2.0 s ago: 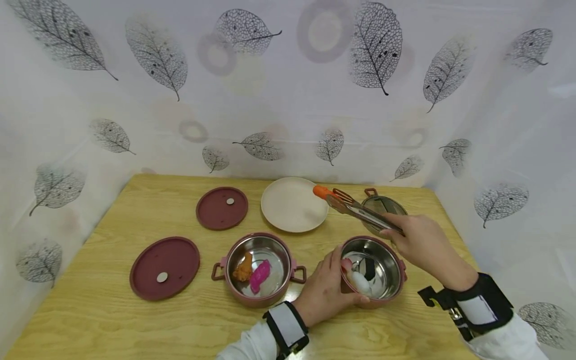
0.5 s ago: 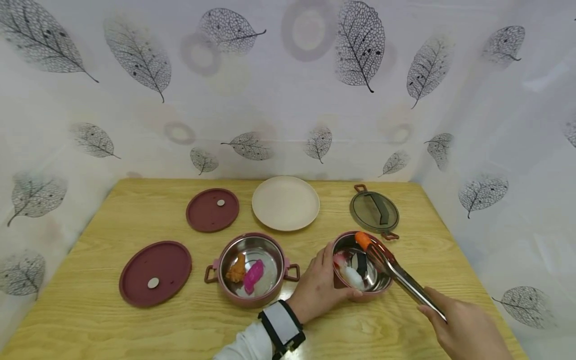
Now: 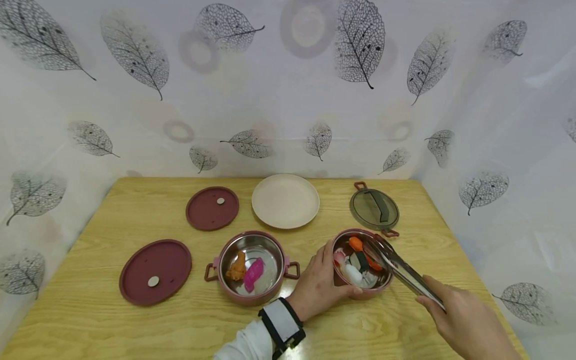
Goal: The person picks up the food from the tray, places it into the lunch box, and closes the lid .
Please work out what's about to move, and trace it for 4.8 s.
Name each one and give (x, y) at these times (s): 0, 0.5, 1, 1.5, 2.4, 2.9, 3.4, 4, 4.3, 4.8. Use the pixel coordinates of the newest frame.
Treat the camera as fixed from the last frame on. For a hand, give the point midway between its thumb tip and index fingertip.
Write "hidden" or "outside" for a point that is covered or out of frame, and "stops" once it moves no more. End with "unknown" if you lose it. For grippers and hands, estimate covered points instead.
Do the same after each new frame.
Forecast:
metal tongs: (402, 270) (375, 231) (336, 206) (316, 204) (297, 204) stops
left hand: (347, 262) (347, 262) (347, 262) (347, 263) (347, 263) (347, 263) (341, 267) (245, 256) (199, 255) (170, 260)
right hand: (420, 289) (393, 245) (352, 214) (332, 208) (312, 209) (327, 201) (336, 222) (307, 241) (295, 249) (284, 257)

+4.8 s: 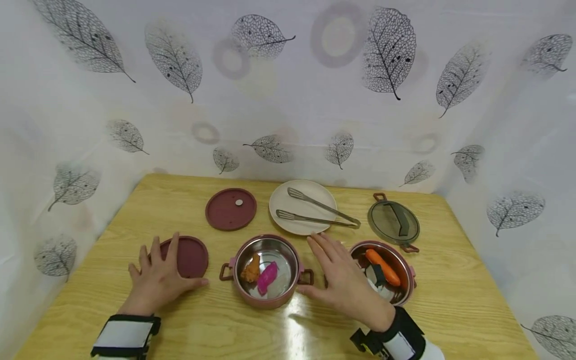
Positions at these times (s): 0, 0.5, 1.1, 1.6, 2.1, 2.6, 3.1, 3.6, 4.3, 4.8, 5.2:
larger maroon lid: (179, 261) (180, 260) (202, 247) (250, 254) (269, 264) (267, 265) stops
left hand: (191, 257) (189, 256) (212, 241) (259, 252) (280, 267) (276, 268) (279, 267) (282, 264) (281, 264) (278, 267) (276, 267)
right hand: (302, 263) (299, 268) (302, 270) (301, 270) (303, 269) (281, 250) (267, 244) (270, 243) (269, 240) (271, 240) (265, 242)

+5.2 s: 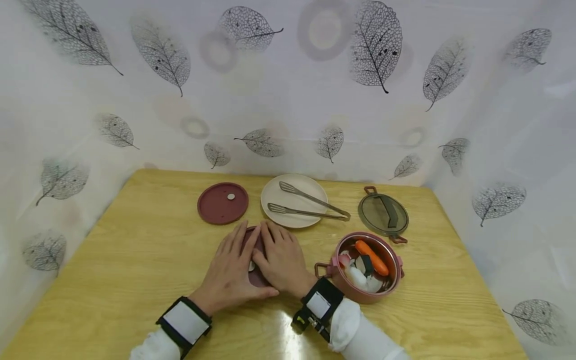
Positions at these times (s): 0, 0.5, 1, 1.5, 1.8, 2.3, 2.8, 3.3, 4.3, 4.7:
smaller maroon lid: (222, 203) (222, 203) (222, 203) (222, 203) (222, 203) (222, 203) (227, 203) (226, 203) (242, 201) (299, 219)
left hand: (267, 259) (269, 259) (268, 259) (269, 258) (258, 239) (229, 206) (228, 203) (227, 204) (242, 205) (294, 227)

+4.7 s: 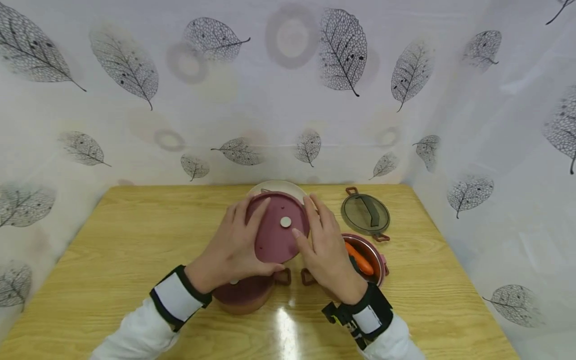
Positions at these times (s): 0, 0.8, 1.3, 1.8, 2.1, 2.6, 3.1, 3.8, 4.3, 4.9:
smaller maroon lid: (277, 227) (339, 256) (352, 264) stops
left hand: (274, 235) (338, 262) (356, 269) (356, 269) (357, 268) (357, 269) (361, 267) (366, 268) (366, 267) (362, 270)
right hand: (298, 213) (343, 230) (359, 236) stops

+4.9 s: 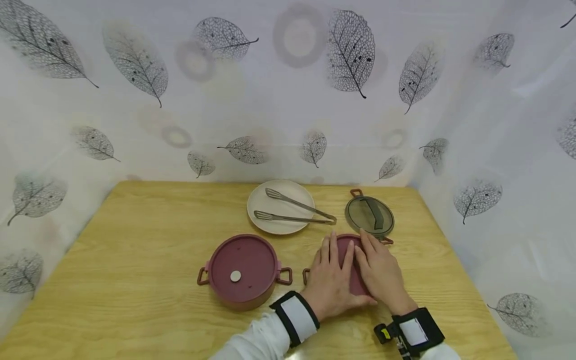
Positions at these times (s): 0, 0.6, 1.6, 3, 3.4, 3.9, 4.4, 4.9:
smaller maroon lid: (355, 266) (352, 266) (353, 266) (354, 267) (355, 269) (353, 259) (320, 247) (281, 247)
maroon steel-lined lunch box top tier: (355, 273) (355, 273) (355, 273) (353, 275) (354, 277) (352, 269) (320, 257) (280, 259)
left hand: (364, 272) (359, 270) (360, 271) (342, 269) (341, 270) (339, 260) (305, 250) (268, 251)
right hand: (360, 239) (356, 238) (356, 237) (377, 274) (378, 277) (376, 270) (342, 259) (300, 258)

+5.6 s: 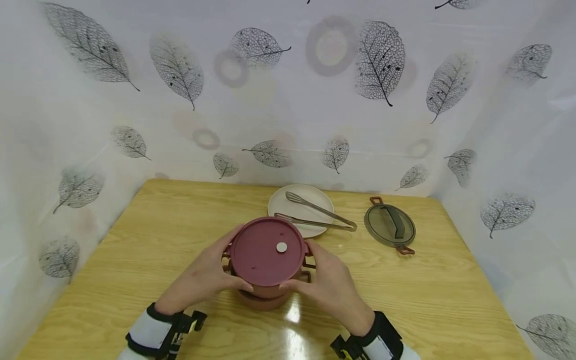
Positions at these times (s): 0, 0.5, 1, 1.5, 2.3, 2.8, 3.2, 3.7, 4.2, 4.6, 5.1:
smaller maroon lid: (266, 252) (262, 253) (267, 256) (276, 259) stops
maroon steel-lined lunch box top tier: (266, 264) (263, 265) (267, 268) (276, 271) stops
maroon steel-lined lunch box bottom tier: (265, 299) (265, 299) (268, 300) (277, 304) stops
left hand: (249, 252) (244, 260) (251, 271) (244, 273) (232, 249) (248, 242) (247, 242) (248, 241) (242, 248) (247, 250) (248, 251)
right hand: (286, 263) (289, 263) (300, 267) (309, 265) (313, 255) (306, 246) stops

